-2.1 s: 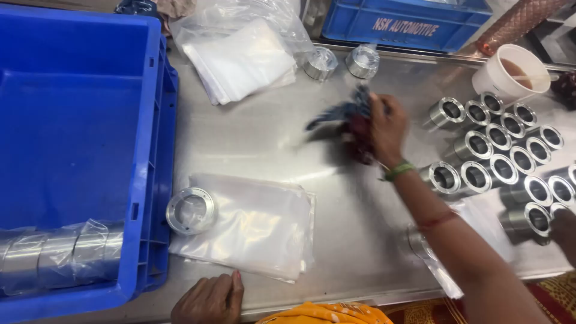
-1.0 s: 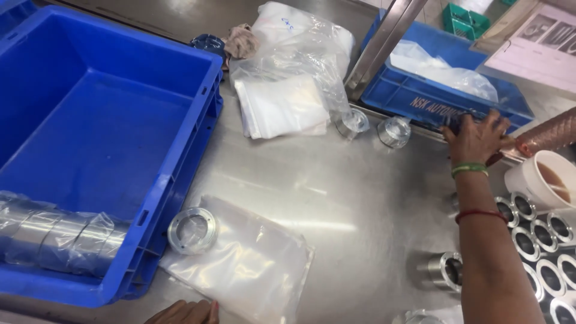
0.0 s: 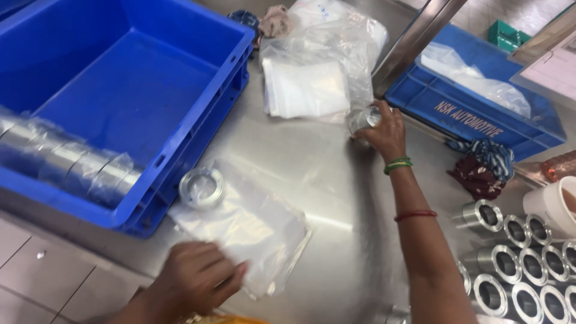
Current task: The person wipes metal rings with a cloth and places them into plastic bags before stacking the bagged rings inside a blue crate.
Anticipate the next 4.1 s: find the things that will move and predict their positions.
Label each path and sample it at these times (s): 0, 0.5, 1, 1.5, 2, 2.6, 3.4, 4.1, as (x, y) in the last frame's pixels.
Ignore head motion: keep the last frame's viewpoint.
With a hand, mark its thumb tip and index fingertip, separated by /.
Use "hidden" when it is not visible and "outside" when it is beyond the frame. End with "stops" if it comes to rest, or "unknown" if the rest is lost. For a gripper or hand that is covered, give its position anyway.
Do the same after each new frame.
bagged metal ring: (367, 118) (360, 226) (328, 211) hidden hidden (119, 125) (139, 145) (139, 145)
bagged metal ring: (360, 129) (353, 237) (313, 238) (172, 154) (95, 109) (133, 139) (164, 150) (164, 150)
shiny metal ring: (458, 279) (458, 279) (458, 279) (458, 279) (458, 279) (458, 279) (404, 245) (404, 229)
shiny metal ring: (500, 262) (500, 262) (500, 262) (500, 262) (476, 256) (368, 216) stops
shiny metal ring: (482, 215) (482, 215) (482, 215) (482, 215) (461, 208) (346, 170) stops
shiny metal ring: (515, 230) (515, 230) (515, 230) (515, 230) (496, 214) (377, 172) stops
shiny metal ring: (491, 294) (491, 294) (491, 294) (491, 294) (491, 294) (491, 294) (449, 230) (431, 207)
shiny metal ring: (572, 258) (572, 258) (572, 258) (557, 252) (540, 245) (409, 172) stops
shiny metal ring: (538, 228) (538, 228) (538, 228) (538, 228) (520, 208) (383, 146) stops
left hand: (246, 265)/(225, 276) (346, 239)/(379, 198) (325, 236)/(312, 187) (478, 234)/(485, 235) (439, 222)/(426, 217) (133, 135)/(101, 109) (143, 103)/(137, 99) (264, 269)/(269, 266)
right hand: (354, 136)/(370, 106) (352, 228)/(343, 199) (490, 206)/(497, 201) (551, 234)/(569, 229) (490, 205)/(519, 205) (472, 211)/(491, 210) (431, 201)/(456, 202) (369, 224)/(410, 214)

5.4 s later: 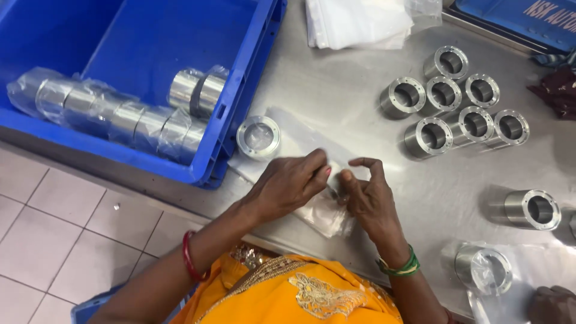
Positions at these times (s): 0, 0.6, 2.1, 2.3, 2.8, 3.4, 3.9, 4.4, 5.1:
shiny metal ring: (337, 183) (346, 179) (321, 65) stops
shiny metal ring: (429, 138) (429, 138) (360, 189) (342, 179) (390, 187) (364, 179) (386, 146) (338, 100) (338, 100)
shiny metal ring: (403, 96) (403, 96) (403, 96) (403, 96) (403, 96) (403, 96) (403, 96) (398, 95) (349, 177)
left hand: (330, 170)/(317, 173) (339, 195)/(337, 168) (334, 188)/(325, 193) (331, 171)/(320, 170) (386, 171)/(377, 171) (348, 197)/(350, 174) (344, 232)/(339, 187) (332, 211)/(318, 204) (340, 166)/(330, 162)
right hand: (341, 179)/(352, 172) (358, 204)/(358, 201) (362, 193)/(378, 160) (350, 167)/(359, 162) (349, 209)/(387, 153) (367, 215)/(354, 205) (384, 132)/(399, 124) (372, 101)/(393, 83) (353, 169)/(364, 160)

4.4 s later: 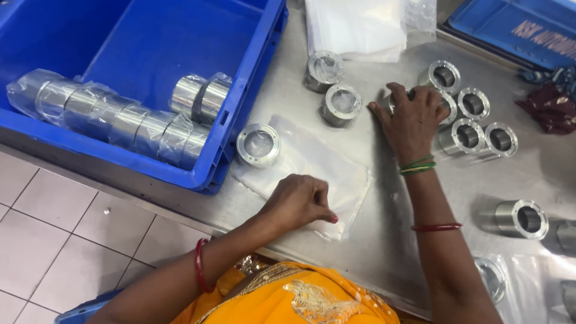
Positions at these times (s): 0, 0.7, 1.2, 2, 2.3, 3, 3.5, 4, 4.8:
shiny metal ring: (399, 102) (352, 181) (348, 178) (377, 110) (393, 82) stops
shiny metal ring: (441, 108) (441, 108) (441, 108) (441, 108) (433, 111) (358, 174) (354, 171) (374, 168) (381, 114)
left hand: (333, 215)/(319, 207) (343, 170)/(333, 165) (339, 193)/(342, 166) (342, 224)/(337, 206) (338, 212)/(326, 208) (345, 165)/(335, 164) (347, 190)/(350, 156) (379, 187)/(354, 164) (346, 216)/(332, 207)
right hand: (372, 107)/(393, 90) (354, 172)/(364, 164) (364, 190)/(361, 177) (392, 97)/(398, 97) (406, 106)/(441, 87) (354, 168)/(367, 159) (366, 191)/(366, 173) (355, 193)/(374, 167) (428, 125)/(484, 111)

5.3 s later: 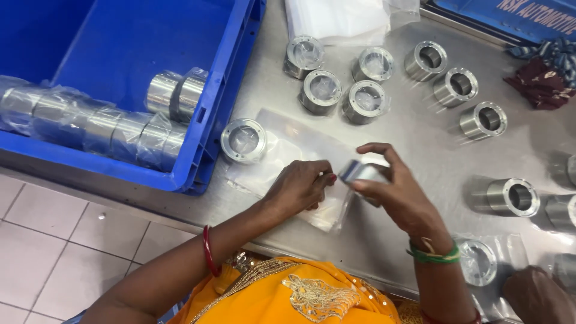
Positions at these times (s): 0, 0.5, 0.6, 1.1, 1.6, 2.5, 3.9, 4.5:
shiny metal ring: (362, 175) (368, 166) (358, 166) (361, 160) (403, 108) (403, 94) stops
shiny metal ring: (484, 121) (484, 121) (484, 121) (484, 121) (484, 121) (356, 181) (398, 165) (399, 144)
shiny metal ring: (512, 197) (512, 197) (512, 197) (512, 197) (512, 197) (512, 197) (512, 197) (488, 191)
left hand: (332, 173)/(327, 179) (381, 150)/(372, 145) (362, 172)/(359, 146) (367, 177)/(348, 145) (336, 207)/(334, 188) (330, 179)/(326, 180) (371, 219)/(359, 172) (338, 204)/(323, 194)
right hand: (362, 175)/(364, 148) (349, 176)/(360, 169) (352, 178)/(361, 168) (351, 188)/(357, 168) (425, 96)/(434, 90) (356, 180)/(366, 155) (394, 149)/(412, 140) (457, 189)/(487, 179)

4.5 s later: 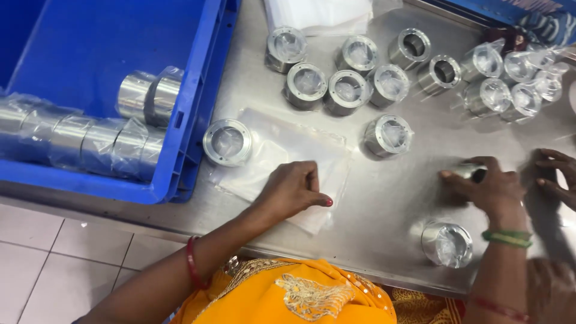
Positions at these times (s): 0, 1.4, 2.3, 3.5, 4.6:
shiny metal ring: (470, 178) (330, 153) (440, 135) stops
shiny metal ring: (440, 75) (440, 75) (433, 76) (324, 166) (425, 93)
left hand: (327, 201)/(312, 192) (337, 161)/(317, 133) (323, 202)/(312, 198) (330, 191)/(326, 146) (325, 218)/(309, 188)
right hand: (441, 178)/(469, 166) (329, 182)/(340, 155) (412, 86)/(446, 58) (335, 172)/(338, 159) (432, 64)/(430, 76)

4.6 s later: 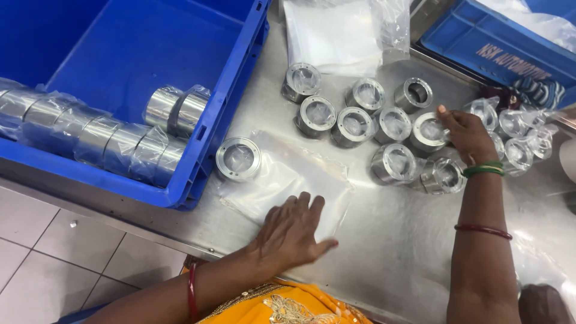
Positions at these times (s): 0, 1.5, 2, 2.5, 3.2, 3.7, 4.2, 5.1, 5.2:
shiny metal ring: (352, 126) (352, 126) (352, 126) (352, 126) (352, 126) (369, 121) (382, 168) hidden hidden
shiny metal ring: (393, 164) (393, 164) (393, 164) (393, 164) (400, 170) (483, 166) (445, 209) (416, 257) (411, 252)
shiny metal ring: (443, 175) (443, 175) (443, 175) (443, 175) (443, 175) (468, 178) (429, 217) (404, 246) (400, 245)
shiny metal ring: (413, 95) (304, 186) (340, 190) (367, 204) (345, 133) (354, 123) (371, 166) hidden hidden
left hand: (327, 240)/(314, 209) (373, 205)/(367, 197) (335, 202)/(332, 179) (368, 239)/(382, 171) (362, 151)/(374, 107) (379, 145)/(381, 107) (379, 182)/(404, 148) (378, 257)/(413, 228) (388, 253)/(414, 225)
right hand: (437, 108)/(434, 118) (334, 203)/(349, 185) (345, 217)/(338, 202) (361, 189)/(373, 176) (361, 181)/(386, 154) (428, 169)/(458, 148) (403, 219)/(422, 192) (395, 269)/(423, 222) (405, 251)/(422, 208)

